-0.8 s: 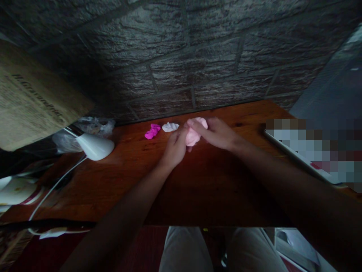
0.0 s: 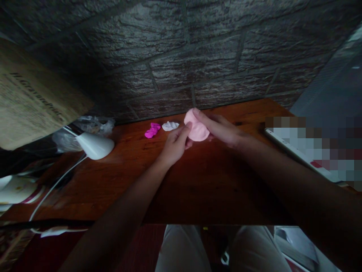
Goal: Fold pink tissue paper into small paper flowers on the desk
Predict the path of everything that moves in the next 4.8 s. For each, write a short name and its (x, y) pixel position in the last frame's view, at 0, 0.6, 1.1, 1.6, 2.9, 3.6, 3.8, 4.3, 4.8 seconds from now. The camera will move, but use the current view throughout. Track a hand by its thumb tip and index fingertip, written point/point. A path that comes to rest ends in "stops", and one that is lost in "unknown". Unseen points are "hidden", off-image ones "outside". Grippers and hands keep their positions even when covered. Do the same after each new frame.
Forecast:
left hand: (193, 123)/(189, 141) (188, 120)/(190, 140) (185, 119)/(187, 141) (184, 117)/(188, 140) (185, 116)/(197, 135) (195, 128)/(192, 142) (196, 130)/(191, 145) (195, 133)/(192, 143) (200, 132)/(200, 144)

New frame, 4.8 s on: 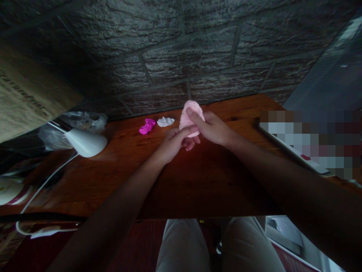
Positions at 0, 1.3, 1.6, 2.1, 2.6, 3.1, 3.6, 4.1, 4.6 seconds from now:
light pink tissue paper: (191, 119) (184, 109) (183, 107) (183, 109) (187, 112) (186, 115) stops
left hand: (196, 126)/(196, 139) (184, 111)/(188, 133) (185, 113)/(186, 134) (177, 107)/(183, 131) (182, 111)/(184, 131) (184, 108)/(187, 130) (180, 110)/(184, 132) (192, 117)/(185, 139) (186, 113)/(186, 135)
right hand: (184, 108)/(191, 138) (181, 108)/(190, 133) (180, 111)/(188, 132) (181, 110)/(188, 131) (179, 114)/(188, 134) (179, 114)/(190, 134) (178, 114)/(187, 138) (186, 104)/(191, 131) (181, 107)/(186, 131)

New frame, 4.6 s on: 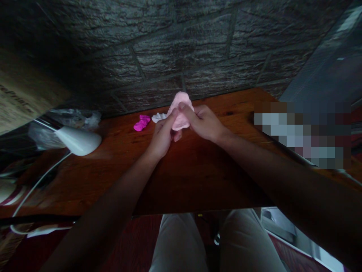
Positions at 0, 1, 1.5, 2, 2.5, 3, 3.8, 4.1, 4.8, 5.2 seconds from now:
light pink tissue paper: (181, 111) (181, 117) (181, 117) (181, 121) (181, 120) (183, 122) (182, 121) (182, 120) (179, 120) (178, 123)
left hand: (179, 108)/(179, 131) (184, 114)/(180, 127) (185, 118)/(179, 130) (180, 105)/(189, 119) (187, 117)/(185, 124) (186, 116)/(185, 126) (181, 112)/(181, 124) (181, 111)/(180, 123) (176, 105)/(184, 114) (176, 103)/(182, 112)
right hand: (173, 102)/(180, 126) (177, 103)/(189, 126) (178, 104)/(181, 119) (176, 106)/(180, 123) (177, 102)/(187, 123) (176, 105)/(183, 125) (176, 104)/(185, 126) (176, 106)/(189, 126) (174, 109)/(187, 131) (174, 113)/(189, 131)

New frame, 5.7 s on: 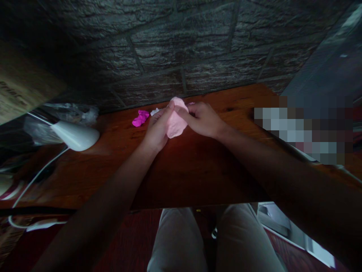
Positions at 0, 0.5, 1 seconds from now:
left hand: (169, 95)/(178, 103) (176, 103)/(179, 112) (175, 102)/(176, 111)

